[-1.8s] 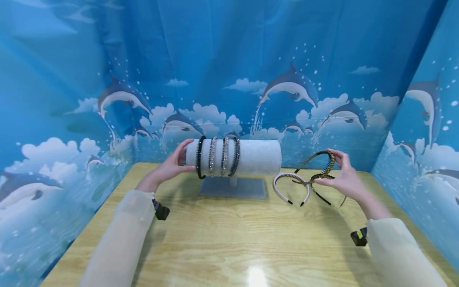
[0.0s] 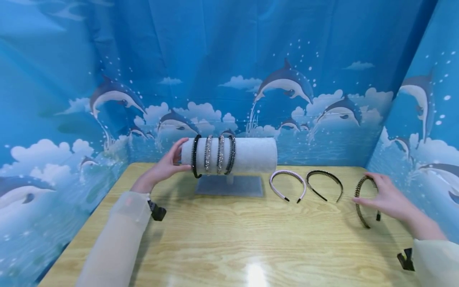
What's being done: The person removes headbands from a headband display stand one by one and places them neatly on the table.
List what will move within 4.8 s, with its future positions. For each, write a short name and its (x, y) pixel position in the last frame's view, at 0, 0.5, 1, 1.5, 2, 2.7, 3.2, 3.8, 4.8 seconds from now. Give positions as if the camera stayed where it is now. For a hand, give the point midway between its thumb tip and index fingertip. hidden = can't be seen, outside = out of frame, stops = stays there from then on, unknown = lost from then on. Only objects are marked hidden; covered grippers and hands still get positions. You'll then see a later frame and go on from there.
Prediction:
black and gold toothed headband: (364, 197) (364, 203) (360, 206) (358, 210) (362, 213) (365, 213) (365, 213) (364, 207) (362, 189)
right hand: (359, 185) (352, 190) (347, 196) (348, 200) (350, 202) (375, 236) (375, 241) (369, 232) (361, 207)

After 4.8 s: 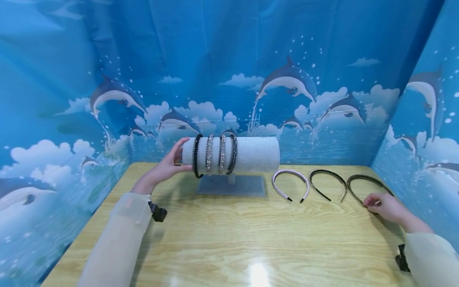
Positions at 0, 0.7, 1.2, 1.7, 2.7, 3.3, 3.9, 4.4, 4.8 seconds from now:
dark blue-gray beaded headband: (235, 153) (235, 153) (235, 153) (235, 153) (235, 153) (233, 152) (234, 152) (241, 153) (250, 153)
right hand: (366, 207) (363, 200) (359, 186) (308, 149) (233, 144) (229, 148) (229, 148) (235, 148) (244, 149)

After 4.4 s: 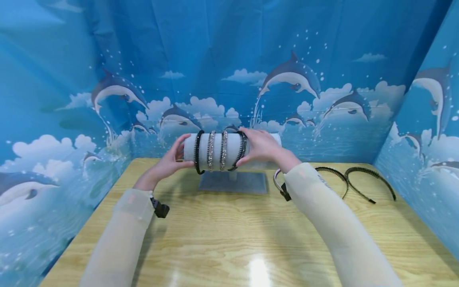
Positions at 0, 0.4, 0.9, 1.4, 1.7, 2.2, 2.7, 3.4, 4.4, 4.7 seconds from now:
dark blue-gray beaded headband: (242, 150) (252, 150) (261, 150) (274, 150) (280, 151) (289, 153) (306, 157) (319, 179) (281, 210) (269, 213)
right hand: (237, 145) (246, 146) (255, 147) (269, 147) (275, 148) (284, 150) (308, 155) (324, 177) (276, 204) (262, 209)

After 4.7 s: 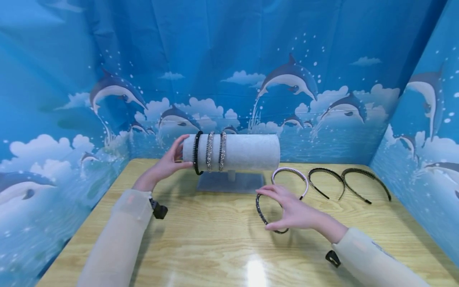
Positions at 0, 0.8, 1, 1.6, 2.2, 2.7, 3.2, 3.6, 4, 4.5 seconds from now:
dark blue-gray beaded headband: (268, 213) (254, 223) (254, 223) (254, 224) (260, 224) (260, 223) (250, 221) (245, 218) (243, 210) (243, 213)
right hand: (260, 209) (247, 222) (245, 223) (241, 223) (256, 204) (261, 207) (261, 211) (261, 213) (262, 216) (262, 218)

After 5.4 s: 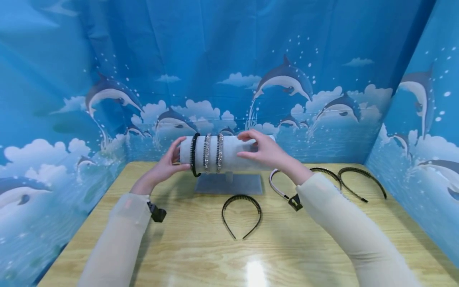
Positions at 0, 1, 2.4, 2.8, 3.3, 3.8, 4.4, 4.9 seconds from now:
silver rhinestone headband: (219, 152) (220, 151) (248, 152) (257, 153) (266, 152) (273, 152) (280, 153) (288, 158)
right hand: (236, 148) (216, 147) (242, 148) (251, 148) (261, 148) (268, 149) (274, 149) (285, 155)

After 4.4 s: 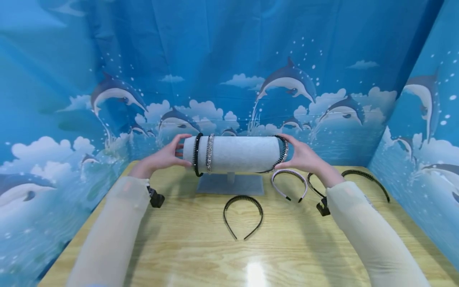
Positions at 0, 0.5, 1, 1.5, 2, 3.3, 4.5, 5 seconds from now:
silver rhinestone headband: (283, 154) (290, 159) (299, 175) (319, 192) (317, 207) (289, 224) (296, 225) (298, 229)
right hand: (277, 150) (288, 156) (306, 173) (321, 188) (312, 199) (276, 220) (297, 209) (300, 214)

